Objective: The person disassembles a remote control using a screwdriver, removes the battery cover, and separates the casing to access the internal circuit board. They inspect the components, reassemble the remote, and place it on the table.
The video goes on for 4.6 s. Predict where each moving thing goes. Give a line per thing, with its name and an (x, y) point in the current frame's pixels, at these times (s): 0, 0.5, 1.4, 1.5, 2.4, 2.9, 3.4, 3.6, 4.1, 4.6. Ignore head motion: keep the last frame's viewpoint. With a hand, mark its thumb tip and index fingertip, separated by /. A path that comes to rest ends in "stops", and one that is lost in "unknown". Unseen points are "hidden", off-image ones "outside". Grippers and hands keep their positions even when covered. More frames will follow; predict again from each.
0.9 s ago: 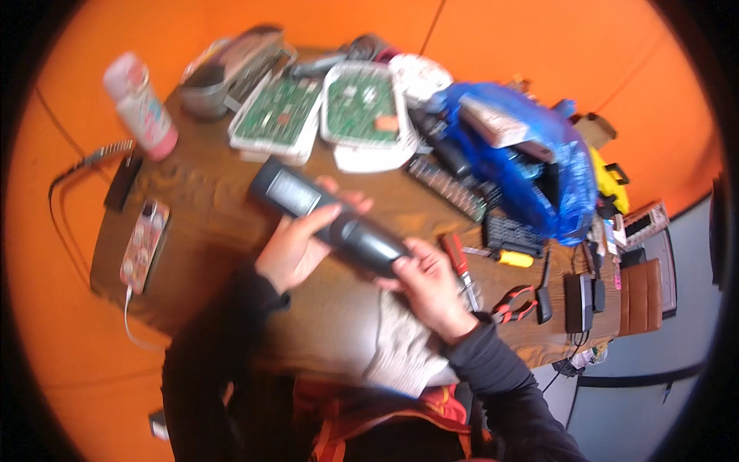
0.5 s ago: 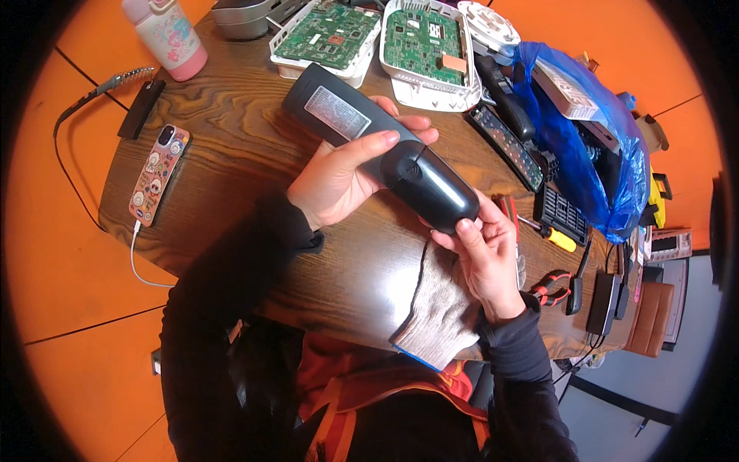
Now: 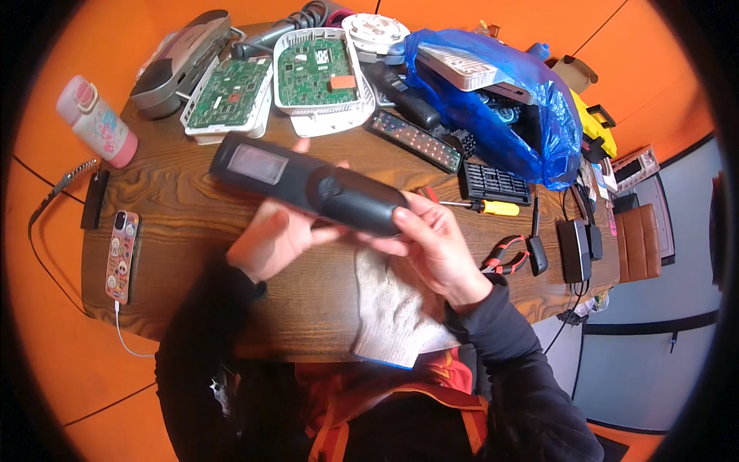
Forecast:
black remote control with a rectangular label: (309, 186) (426, 111) (410, 110) (408, 110) (309, 198) (296, 195) (297, 209) (349, 163) (409, 101) (420, 126)
left hand: (285, 198)/(311, 148) (278, 193)/(324, 158) (284, 188)/(337, 172) (285, 188)/(338, 173) (299, 205)/(327, 173) (316, 213)/(321, 185) (345, 253)/(338, 193) (344, 244)/(338, 176) (326, 213)/(339, 186) (310, 192)/(348, 197)
right hand: (399, 212)/(378, 190) (468, 141)/(459, 131) (443, 144)/(454, 123) (425, 151)/(439, 122) (360, 246)/(362, 191) (361, 239)/(355, 205) (353, 263)/(335, 203) (400, 215)/(392, 161) (431, 138)/(445, 109) (430, 254)/(406, 201)

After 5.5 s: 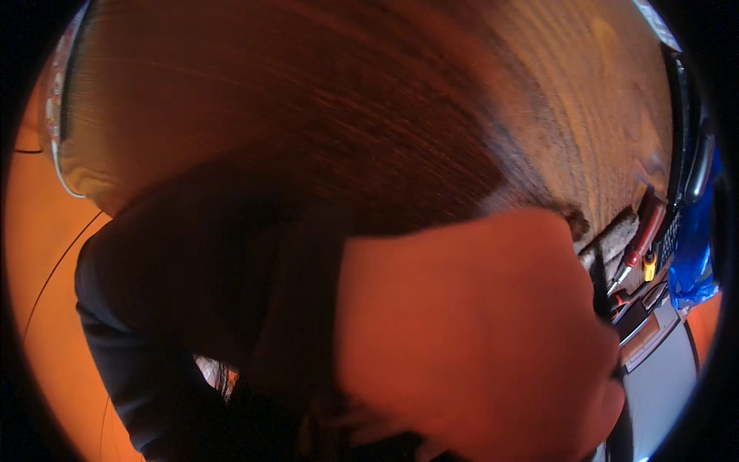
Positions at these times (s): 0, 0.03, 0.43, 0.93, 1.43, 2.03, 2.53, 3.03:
left hand: (535, 393)/(572, 303) (525, 398)/(562, 309) (475, 424)/(505, 353) (471, 416)/(488, 364) (481, 404)/(488, 367) (493, 388)/(487, 367) (525, 376)/(507, 368) (520, 239)/(509, 242)
right hand: outside/(347, 441) outside/(349, 440) outside/(344, 436) outside/(347, 435) (442, 459)/(352, 430) (442, 443)/(360, 413) (441, 443)/(356, 412) (451, 438)/(374, 419)

